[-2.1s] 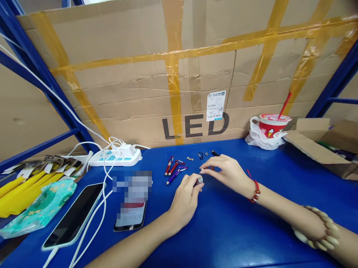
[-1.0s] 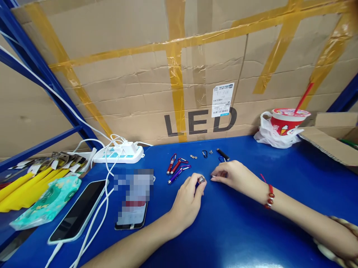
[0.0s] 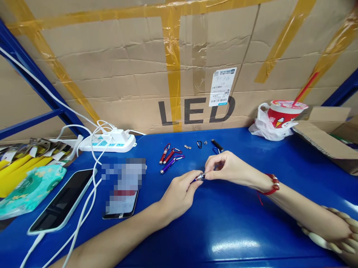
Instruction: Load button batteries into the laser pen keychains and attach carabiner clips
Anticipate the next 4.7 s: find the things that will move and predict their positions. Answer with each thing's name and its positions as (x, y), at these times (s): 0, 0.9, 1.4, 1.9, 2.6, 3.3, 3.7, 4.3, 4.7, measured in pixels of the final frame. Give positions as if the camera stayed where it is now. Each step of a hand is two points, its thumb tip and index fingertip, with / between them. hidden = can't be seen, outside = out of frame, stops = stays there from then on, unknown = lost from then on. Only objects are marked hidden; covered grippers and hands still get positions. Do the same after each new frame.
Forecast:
blue laser pen: (197, 178) (196, 172) (199, 179) (197, 178) (196, 175) (197, 178) (194, 172) (196, 179) (196, 178)
left hand: (200, 179)/(207, 180) (198, 174)/(206, 173) (199, 182)/(205, 184) (196, 181)/(203, 180) (196, 176)/(203, 175) (196, 180)/(202, 183) (194, 174)/(201, 173) (198, 180)/(201, 182) (197, 180)/(199, 183)
right hand: (203, 179)/(207, 177) (204, 172)/(201, 166) (206, 176)/(206, 179) (201, 180)/(204, 182) (206, 172)/(203, 172) (201, 178)/(208, 186) (201, 173)/(201, 167) (205, 177)/(205, 177) (200, 176)/(205, 179)

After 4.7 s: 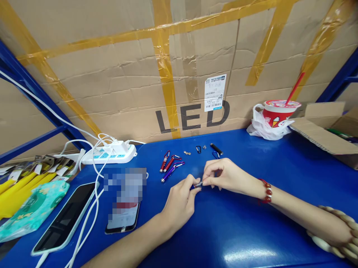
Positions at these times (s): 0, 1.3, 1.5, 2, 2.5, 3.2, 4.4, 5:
blue laser pen: (196, 185) (192, 179) (193, 180) (192, 182) (187, 178) (182, 176) (184, 182) (184, 182)
blue carabiner clip: (215, 155) (215, 155) (215, 155) (217, 156) (210, 167) (202, 173) (198, 187) (198, 188)
left hand: (197, 187)/(200, 190) (195, 182)/(199, 176) (196, 182)/(199, 178) (197, 183)/(200, 180) (193, 176)/(193, 184) (194, 171)/(189, 179) (196, 177)/(190, 183) (193, 178)/(190, 186)
right hand: (199, 183)/(205, 185) (214, 148)/(215, 148) (208, 156)/(206, 152) (212, 158)/(213, 155) (214, 171)/(208, 169) (198, 180)/(199, 177) (195, 180)/(187, 172) (198, 189)/(191, 189)

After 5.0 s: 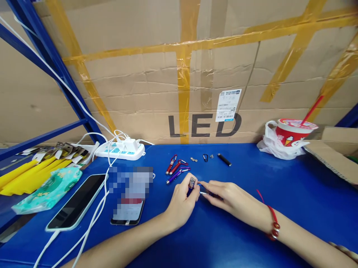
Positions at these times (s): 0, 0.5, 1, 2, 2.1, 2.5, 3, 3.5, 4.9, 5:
blue laser pen: (191, 186) (196, 189) (200, 190) (192, 185) (192, 185) (192, 185) (190, 184) (189, 183) (191, 186) (191, 186)
blue carabiner clip: (205, 194) (210, 174) (204, 182) (204, 184) (204, 185) (203, 186) (203, 186) (202, 183) (201, 181) (202, 180)
left hand: (200, 184)/(196, 191) (206, 188)/(203, 192) (211, 189)/(208, 199) (202, 180)/(202, 189) (202, 180)/(202, 189) (201, 181)/(203, 186) (202, 180)/(203, 184) (200, 180)/(204, 179) (204, 183)/(205, 186) (204, 182)/(204, 186)
right hand: (204, 195)/(197, 194) (213, 182)/(201, 173) (209, 187)/(197, 178) (205, 188)/(195, 179) (205, 188)/(196, 179) (205, 186)/(196, 175) (204, 186)/(195, 175) (206, 185)/(198, 173) (208, 186)/(200, 179) (207, 186)/(200, 180)

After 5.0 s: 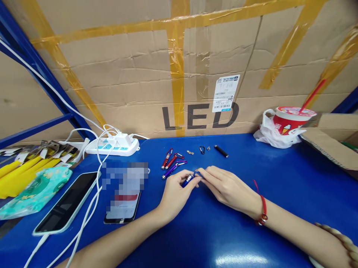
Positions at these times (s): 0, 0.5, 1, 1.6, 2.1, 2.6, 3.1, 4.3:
blue laser pen: (187, 180) (189, 181) (191, 182) (191, 181) (193, 181) (191, 178) (192, 182) (194, 183)
left hand: (200, 176)/(201, 180) (204, 180)/(205, 174) (204, 179)/(206, 178) (203, 176)/(204, 175) (205, 177)/(208, 181) (201, 175)/(204, 168) (204, 179)/(208, 173) (200, 183)/(209, 177)
right hand: (204, 180)/(196, 174) (205, 178)/(196, 176) (205, 177)/(195, 170) (207, 169)/(198, 163) (202, 182)/(199, 180) (206, 172)/(205, 170) (205, 171)/(205, 173) (203, 181)/(210, 186)

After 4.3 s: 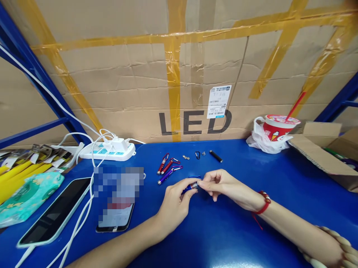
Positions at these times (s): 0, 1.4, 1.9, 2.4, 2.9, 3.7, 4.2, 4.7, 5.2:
blue laser pen: (189, 188) (188, 186) (191, 191) (191, 191) (193, 195) (190, 187) (189, 187) (190, 190) (194, 195)
left hand: (195, 187)/(203, 181) (196, 186)/(201, 184) (199, 190)/(200, 193) (199, 191)/(198, 192) (201, 194)/(200, 198) (196, 188)/(202, 184) (194, 186)/(199, 183) (195, 190)/(202, 185) (199, 196)/(201, 198)
right hand: (197, 186)/(204, 191) (201, 188)/(197, 183) (206, 188)/(203, 192) (198, 188)/(202, 191) (203, 193)/(204, 199) (197, 182)/(204, 195) (200, 185)/(197, 185) (198, 187)/(201, 186) (200, 197)/(204, 195)

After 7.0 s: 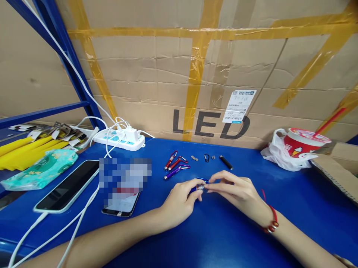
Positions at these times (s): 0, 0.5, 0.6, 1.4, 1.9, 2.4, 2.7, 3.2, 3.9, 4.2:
blue laser pen: (196, 189) (201, 196) (201, 197) (201, 196) (199, 194) (201, 197) (200, 195) (200, 195) (201, 188) (203, 192)
left hand: (201, 189)/(209, 189) (204, 200)/(209, 200) (204, 201)/(208, 201) (202, 199)/(210, 195) (202, 197)/(208, 193) (203, 199)/(208, 200) (203, 198)/(210, 195) (201, 197)/(212, 199) (200, 191)/(210, 192) (202, 194)/(210, 196)
right hand: (215, 188)/(205, 188) (211, 197)/(212, 200) (209, 199)/(212, 202) (207, 198)/(212, 201) (207, 193)/(210, 195) (206, 196)/(211, 201) (207, 193)/(213, 204) (206, 188)/(213, 209) (207, 189)/(207, 187) (208, 194)/(209, 194)

